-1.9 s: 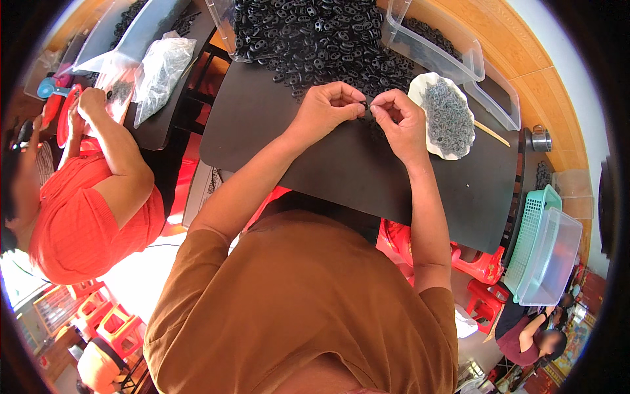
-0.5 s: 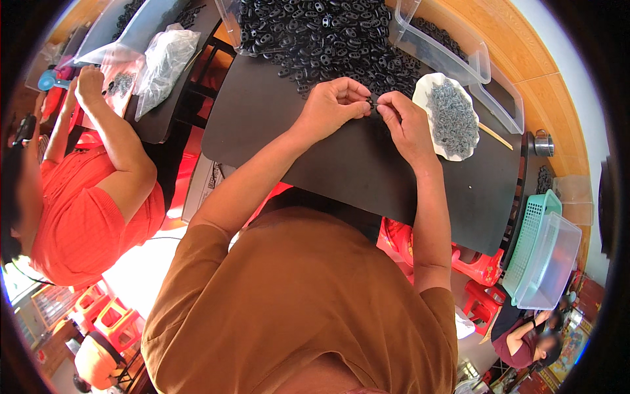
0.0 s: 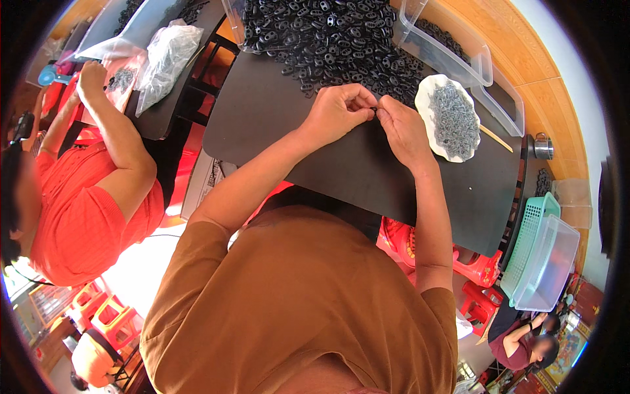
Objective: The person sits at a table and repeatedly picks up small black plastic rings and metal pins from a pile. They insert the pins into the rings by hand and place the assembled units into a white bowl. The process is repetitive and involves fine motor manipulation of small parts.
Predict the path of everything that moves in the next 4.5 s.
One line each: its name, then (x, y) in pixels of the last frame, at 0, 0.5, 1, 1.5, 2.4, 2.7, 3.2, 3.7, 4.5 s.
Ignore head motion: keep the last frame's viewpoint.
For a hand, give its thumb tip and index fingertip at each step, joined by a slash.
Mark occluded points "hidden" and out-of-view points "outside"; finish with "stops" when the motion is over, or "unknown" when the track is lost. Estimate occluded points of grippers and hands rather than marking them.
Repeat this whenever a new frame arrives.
small black plastic insert: (376, 108) (375, 104) (344, 126) (366, 106) (355, 114) (361, 110) (361, 109) (359, 110) (355, 112)
black oval plastic ring: hidden hidden hidden hidden (332, 81) (349, 87) (358, 99) (358, 101) (352, 110)
left hand: (369, 112)/(370, 104) (369, 107)/(371, 100) (308, 94)/(310, 85) (324, 91)/(328, 82) (326, 85)/(330, 71) (342, 89)/(347, 78) (351, 101)/(356, 91) (351, 105)/(356, 96) (346, 112)/(349, 104)
right hand: (380, 109)/(384, 112) (373, 112)/(377, 107) (348, 131)/(349, 128) (370, 111)/(366, 102) (357, 118)/(358, 111) (364, 113)/(364, 107) (363, 114)/(368, 104) (361, 115)/(366, 105) (354, 115)/(360, 107)

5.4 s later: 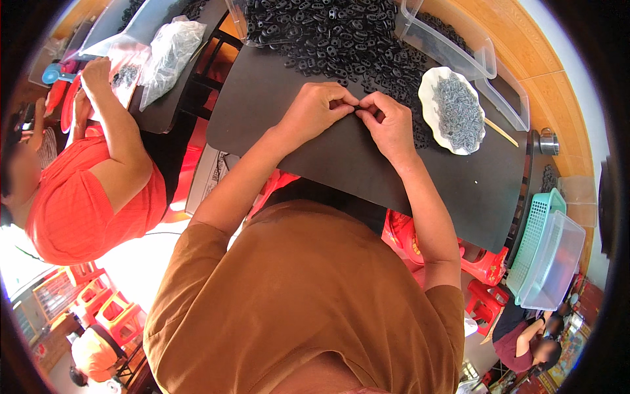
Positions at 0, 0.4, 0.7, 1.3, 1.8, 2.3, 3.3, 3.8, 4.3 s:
black oval plastic ring: (357, 107) (357, 109) (356, 109) (354, 110) (354, 111) (350, 115) (352, 113) (459, 18) hidden
left hand: (350, 107)/(354, 101) (351, 109)/(355, 102) (349, 109)/(354, 101) (347, 110)/(351, 103) (345, 112)/(349, 106) (343, 115)/(345, 111) (346, 111)/(347, 107) (324, 103)/(327, 90) (339, 101)/(336, 93)
right hand: (359, 110)/(364, 104) (360, 113)/(364, 108) (360, 113)/(363, 108) (359, 114)/(362, 107) (357, 115)/(362, 110) (356, 117)/(358, 115) (358, 117)/(359, 113) (461, 28)/(463, 18) (435, 97)/(432, 88)

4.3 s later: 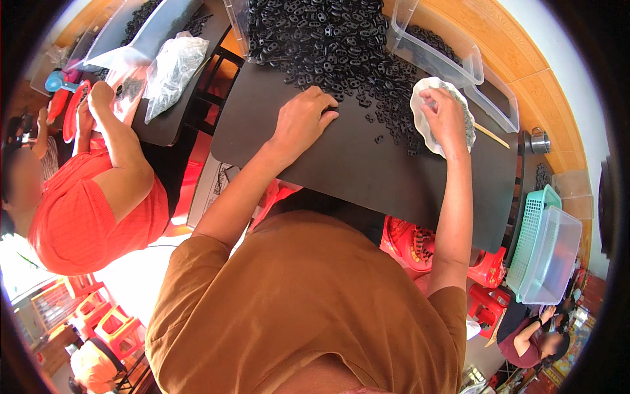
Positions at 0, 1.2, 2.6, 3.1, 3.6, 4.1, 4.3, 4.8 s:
small black plastic insert: (335, 108) (364, 106) hidden hidden hidden (415, 102) (409, 101) (409, 105)
tiny metal spring pin: hidden hidden (439, 103) (438, 103) (445, 103) (419, 101) (411, 98) (411, 103)
left hand: (335, 114)/(333, 106) (360, 106)/(362, 104) (434, 104)/(435, 100) (433, 104)/(432, 101) (432, 105)/(432, 102) (410, 103)/(413, 98) (404, 103)/(406, 96) (403, 103)/(405, 100)
right hand: (426, 107)/(423, 98) (429, 109)/(432, 111) (443, 106)/(442, 103) (439, 107)/(440, 105) (446, 105)/(448, 105) (422, 103)/(423, 102) (412, 102)/(412, 101) (413, 105)/(413, 102)

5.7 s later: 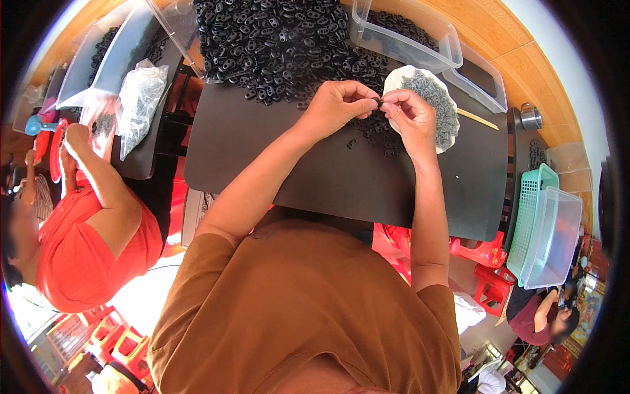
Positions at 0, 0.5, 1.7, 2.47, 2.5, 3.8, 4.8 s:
small black plastic insert: (380, 102) (379, 105) (377, 107) (375, 108) (375, 109) (378, 98) (342, 128)
left hand: (374, 104)/(376, 101) (372, 109)/(371, 106) (372, 111)/(370, 108) (371, 112)/(370, 109) (371, 113)/(369, 110) (372, 100)/(372, 100) (301, 110)/(302, 100)
right hand: (384, 104)/(384, 101) (384, 107)/(385, 103) (384, 108)/(386, 104) (381, 107)/(382, 105) (380, 107)/(381, 105) (379, 102)/(381, 99) (347, 129)/(348, 130)

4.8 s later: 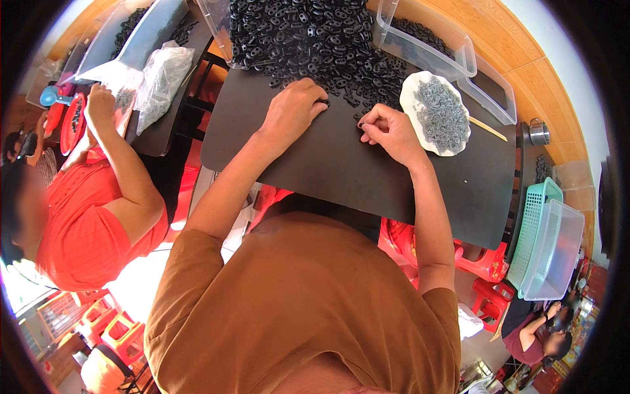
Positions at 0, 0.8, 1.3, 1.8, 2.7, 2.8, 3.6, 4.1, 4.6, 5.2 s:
black oval plastic ring: (326, 102) (352, 112) (352, 103) (356, 107) (353, 125) (352, 125) (352, 125) (352, 125) (426, 25) hidden
left hand: (322, 103)/(323, 94) (350, 113)/(355, 105) (346, 107)/(351, 99) (349, 110)/(352, 103) (345, 124)/(347, 119) (345, 124)/(347, 119) (345, 126)/(346, 122) (346, 125)/(347, 120) (345, 120)/(348, 113) (357, 122)/(355, 117)
right hand: (364, 126)/(366, 127) (358, 117)/(356, 114) (358, 119)/(360, 111) (359, 117)/(363, 109) (354, 129)/(357, 120) (355, 130)/(358, 121) (357, 128)/(359, 124) (355, 130)/(360, 126) (429, 40)/(431, 32) (422, 109)/(422, 103)

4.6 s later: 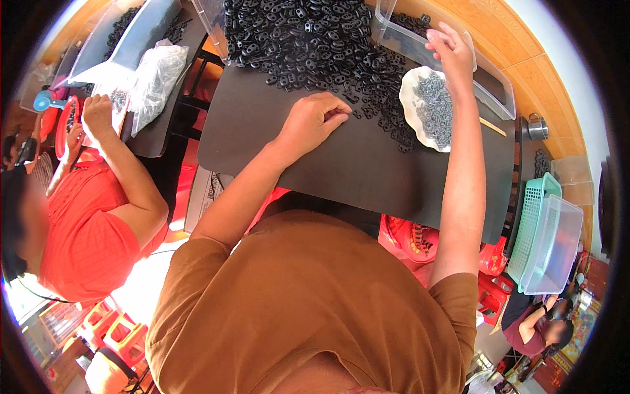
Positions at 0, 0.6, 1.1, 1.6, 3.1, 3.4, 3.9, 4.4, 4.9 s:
tiny metal spring pin: hidden hidden hidden (418, 102) (435, 91) (436, 93) (431, 90) (432, 93) (439, 93)
left hand: (344, 117)/(347, 109) (357, 118)/(354, 113) (366, 109)/(364, 108) (366, 110)/(364, 110) (429, 92)/(429, 91) (433, 95)/(432, 93) (429, 90)/(429, 91) (428, 88)/(431, 93) (417, 86)/(418, 80)
right hand: (428, 34)/(430, 27) (421, 104)/(421, 98) (418, 106)/(417, 104) (423, 107)/(422, 104) (436, 95)/(439, 91) (439, 96)/(441, 92) (431, 95)/(434, 90) (435, 95)/(439, 94) (442, 95)/(441, 93)

